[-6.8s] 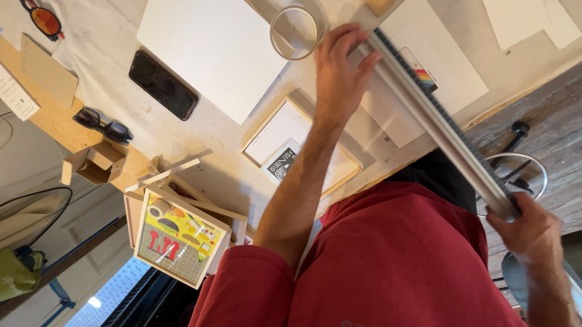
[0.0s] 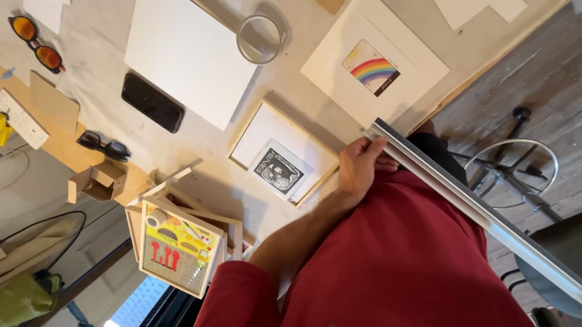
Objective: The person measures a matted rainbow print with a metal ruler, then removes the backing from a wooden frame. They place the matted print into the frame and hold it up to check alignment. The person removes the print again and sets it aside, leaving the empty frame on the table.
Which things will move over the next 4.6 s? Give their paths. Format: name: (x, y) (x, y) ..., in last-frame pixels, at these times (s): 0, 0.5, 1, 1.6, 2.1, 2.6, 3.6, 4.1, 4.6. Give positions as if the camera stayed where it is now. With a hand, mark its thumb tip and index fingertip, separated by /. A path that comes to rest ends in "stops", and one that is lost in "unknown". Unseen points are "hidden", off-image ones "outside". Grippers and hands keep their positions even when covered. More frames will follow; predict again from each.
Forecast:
long metal ruler: (477, 211) (496, 177) (499, 166) (497, 164) (495, 165) (496, 165) hidden hidden outside
left hand: (383, 138)/(387, 150) (416, 113)/(419, 125) (425, 106)/(429, 117) (423, 105)/(427, 114) (422, 105)/(426, 115) (421, 106)/(427, 114) (388, 151)/(399, 153) (419, 156)/(430, 159) (441, 133)/(451, 136)

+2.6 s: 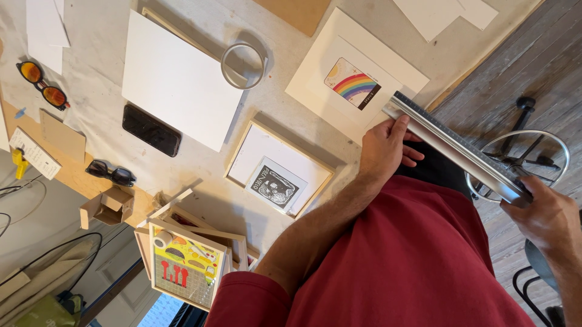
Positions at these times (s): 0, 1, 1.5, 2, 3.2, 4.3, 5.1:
long metal ruler: (491, 168) hidden hidden outside hidden hidden hidden
black-and-white print: (275, 185) (275, 185) (275, 185) (275, 185) (275, 185) (261, 207) (260, 251)
left hand: (406, 118)/(414, 123) (372, 169)/(385, 169) (409, 167)/(421, 169) (428, 143)/(440, 145) (368, 157)/(375, 158) (263, 237)/(251, 238) (280, 223)/(266, 222)

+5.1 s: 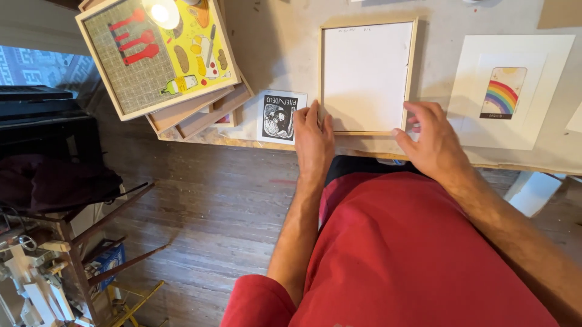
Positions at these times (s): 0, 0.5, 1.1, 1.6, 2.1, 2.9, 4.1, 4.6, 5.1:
light wooden picture frame: (366, 77) (350, 73) (367, 100) (367, 90) (374, 79) (419, 70) (393, 71) (367, 71) (366, 69)
white backing board: (366, 77) (350, 74) (366, 101) (367, 90) (374, 79) hidden (434, 65) (518, 67) (449, 107)
left hand: (327, 117)/(314, 103) (302, 115)/(298, 96) (380, 159)/(387, 150) (384, 147)/(394, 142) (317, 107)/(320, 100) (423, 124)/(432, 106) (378, 124)/(370, 108) (326, 111)/(320, 103) (390, 114)/(398, 123)
right hand: (397, 133)/(406, 107) (387, 114)/(390, 95) (367, 73)/(364, 47) (404, 121)/(405, 128) (403, 104)/(416, 83) (449, 76)/(428, 70) (421, 74)/(436, 58) outside/(581, 81) (516, 115)/(499, 116)

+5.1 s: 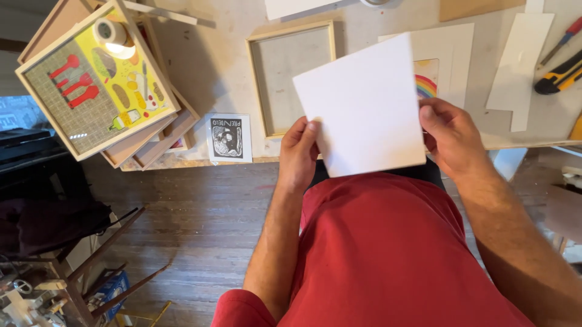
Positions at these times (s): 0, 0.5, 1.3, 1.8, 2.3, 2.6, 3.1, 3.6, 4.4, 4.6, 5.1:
white backing board: (364, 109) (363, 156) (475, 38) hidden hidden hidden hidden hidden hidden hidden hidden
left hand: (314, 123)/(323, 130) (340, 117)/(372, 113) (370, 78)/(373, 74) (372, 123)/(374, 123) (415, 144)/(399, 157) (432, 169)/(410, 179) (328, 209)/(322, 214) (338, 240)/(336, 241) (335, 234)/(334, 232) (334, 232)/(334, 231) (330, 225)/(330, 224)
right hand: (423, 108)/(413, 110) (483, 105)/(483, 100) (519, 89)/(516, 88) unknown

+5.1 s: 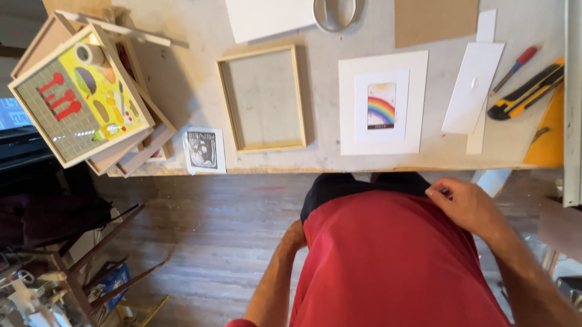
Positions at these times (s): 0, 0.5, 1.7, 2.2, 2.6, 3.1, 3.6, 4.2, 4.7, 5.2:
wide white card offcut: (473, 88) (473, 88) (473, 88) (473, 88) (473, 88) (473, 88) (473, 88) (473, 88) (464, 92) (478, 46)
left hand: (303, 230)/(305, 230) (300, 210)/(304, 214) (370, 163)/(366, 172) (364, 166)/(367, 169) (350, 123)/(360, 113) (350, 115)/(363, 98) (354, 123)/(364, 105) stops
right hand: (430, 191)/(429, 198) (425, 181)/(424, 184) (385, 129)/(382, 100) (388, 125)/(374, 93) (384, 125)/(374, 93) (383, 125)/(377, 95) (385, 120)/(377, 93) (430, 130)/(475, 113) (444, 143)/(492, 119) (484, 100)/(526, 64)

